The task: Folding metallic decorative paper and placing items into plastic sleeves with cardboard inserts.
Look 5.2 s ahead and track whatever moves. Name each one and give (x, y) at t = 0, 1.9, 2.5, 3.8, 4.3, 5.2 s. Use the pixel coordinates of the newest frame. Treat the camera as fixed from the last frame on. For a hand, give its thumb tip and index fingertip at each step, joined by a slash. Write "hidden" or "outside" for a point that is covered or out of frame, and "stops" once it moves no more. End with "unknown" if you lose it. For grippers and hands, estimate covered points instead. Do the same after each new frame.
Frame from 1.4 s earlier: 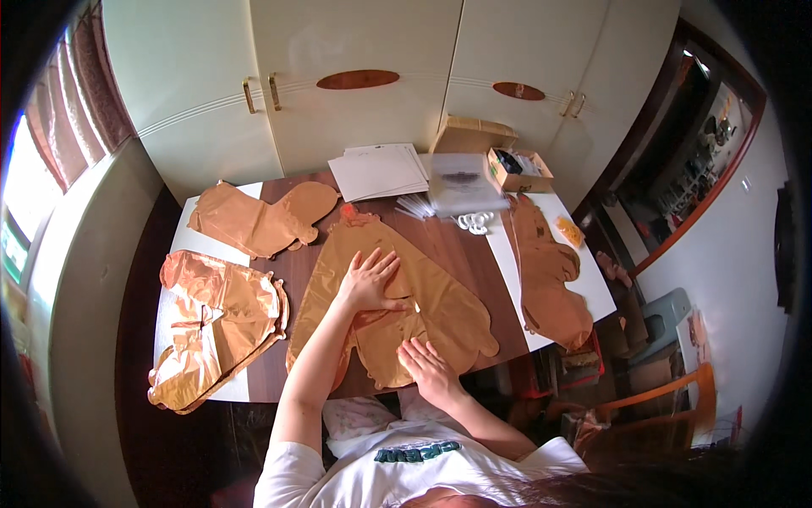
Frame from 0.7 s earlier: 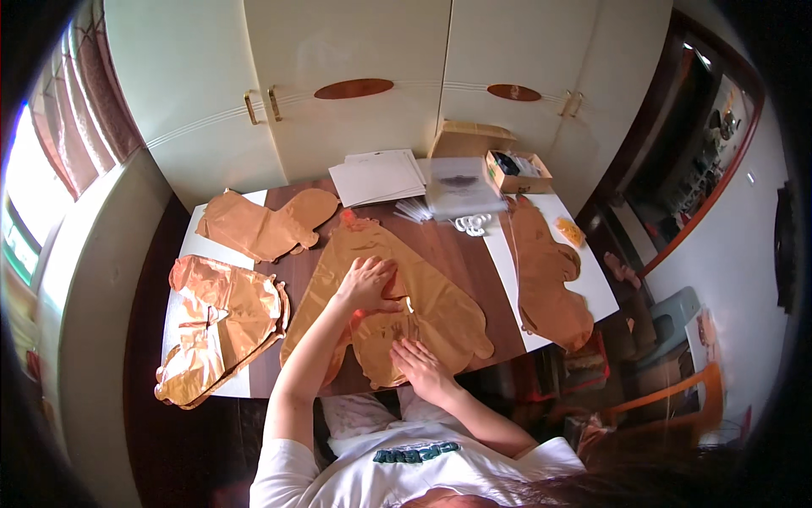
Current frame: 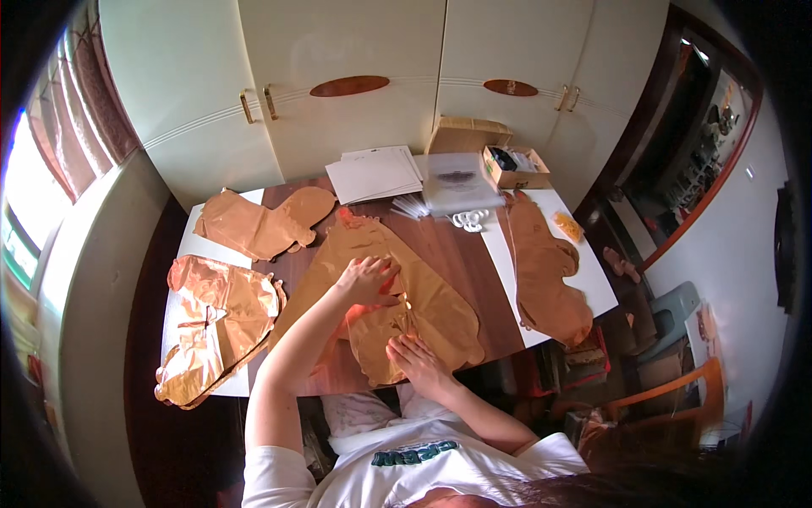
right hand: (402, 366)/(390, 346) (425, 368)/(407, 312) (415, 332)/(412, 316) (428, 367)/(418, 317) (437, 348)/(430, 314) (413, 349)/(406, 326)

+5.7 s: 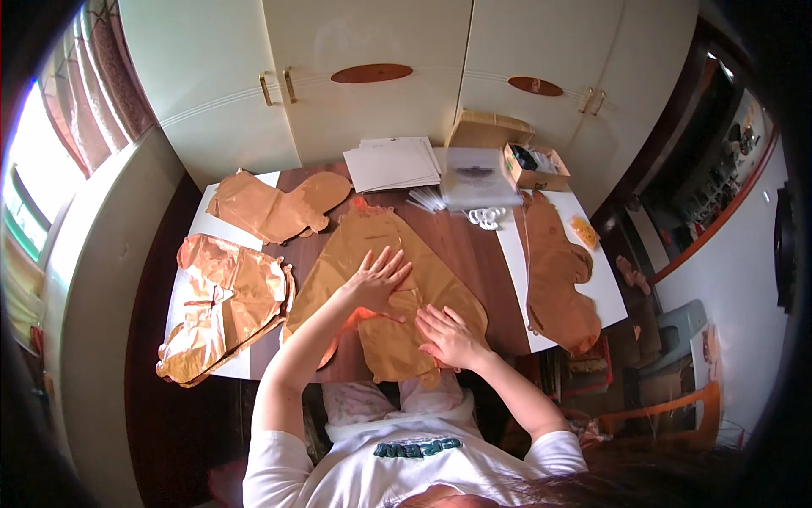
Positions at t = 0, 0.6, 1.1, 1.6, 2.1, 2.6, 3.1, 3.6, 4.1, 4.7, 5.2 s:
left hand: (400, 322)/(409, 262) (406, 302)/(409, 269) unknown
right hand: (421, 347)/(418, 321) (420, 347)/(416, 320) (419, 344)/(416, 318) (420, 342)/(416, 316) (420, 341)/(417, 314) (419, 344)/(416, 318) (422, 361)/(417, 309) (447, 337)/(465, 309) (439, 334)/(452, 318) (392, 355)/(398, 351) (402, 354)/(404, 347)

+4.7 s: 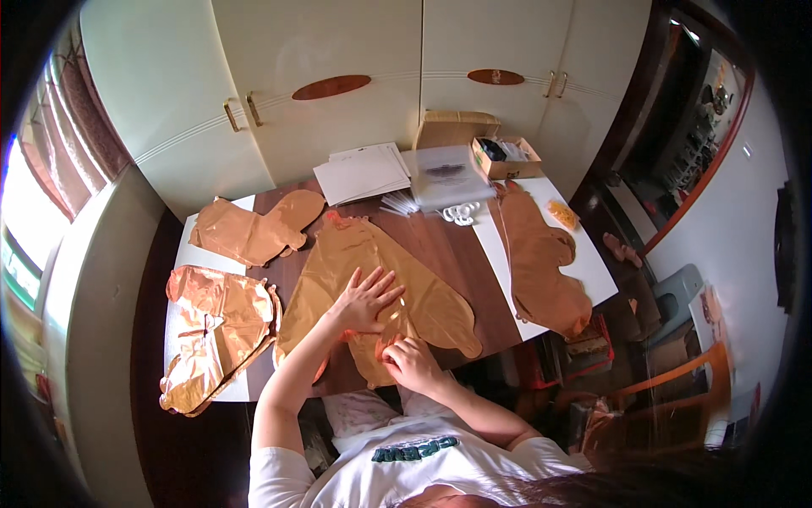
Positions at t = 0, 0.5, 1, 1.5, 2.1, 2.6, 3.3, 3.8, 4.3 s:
right hand: (384, 362)/(389, 356) (393, 359)/(394, 352) (414, 346)/(406, 323) (426, 370)/(401, 311) (417, 364)/(404, 302) (427, 333)/(422, 297) (448, 310)/(461, 282) (463, 306)/(472, 297) (394, 351)/(382, 325)

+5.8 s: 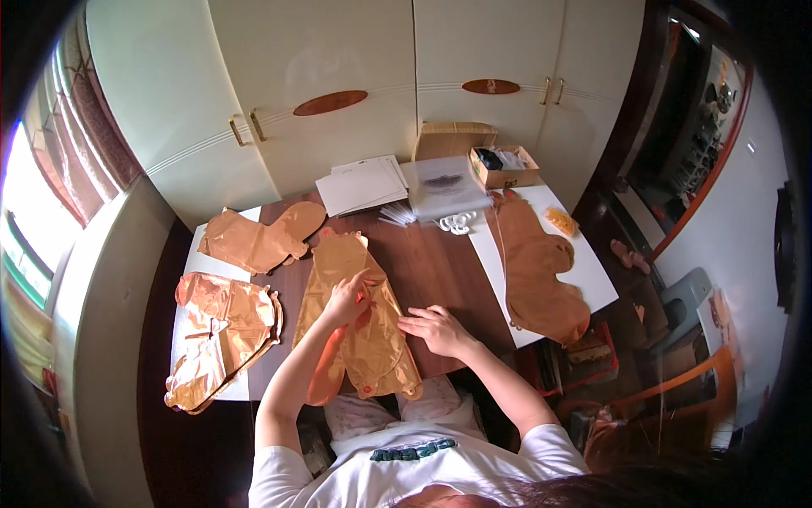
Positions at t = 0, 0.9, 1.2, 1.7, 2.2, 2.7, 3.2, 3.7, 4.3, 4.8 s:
left hand: (367, 301)/(367, 268) (368, 302)/(366, 269) (368, 300)/(365, 267) (376, 250)/(367, 253) (371, 249)/(367, 250) (373, 255)/(367, 241) (399, 318)/(396, 295) (397, 289)/(380, 265) (386, 290)/(367, 242) (370, 286)/(357, 242)
right hand: (421, 329)/(401, 324) (424, 332)/(401, 325) (422, 332)/(405, 327) (422, 333)/(405, 328) (421, 334)/(407, 330) (421, 334)/(406, 329) (422, 335)/(406, 332) (422, 335)/(406, 330) (423, 336)/(407, 330) (415, 312)/(394, 306)

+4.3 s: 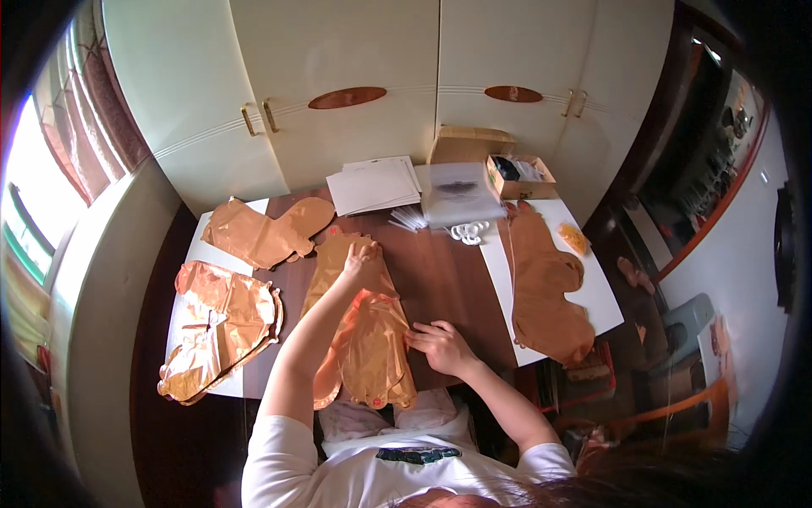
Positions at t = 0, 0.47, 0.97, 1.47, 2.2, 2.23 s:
left hand: (387, 294)/(371, 244) (371, 290)/(360, 243) (387, 294)/(375, 244) (389, 297)/(374, 245) (386, 271)/(372, 230) (385, 268)/(370, 227)
right hand: (422, 345)/(406, 339) (416, 321)/(395, 313) (420, 326)/(396, 321) (428, 340)/(406, 336) stops

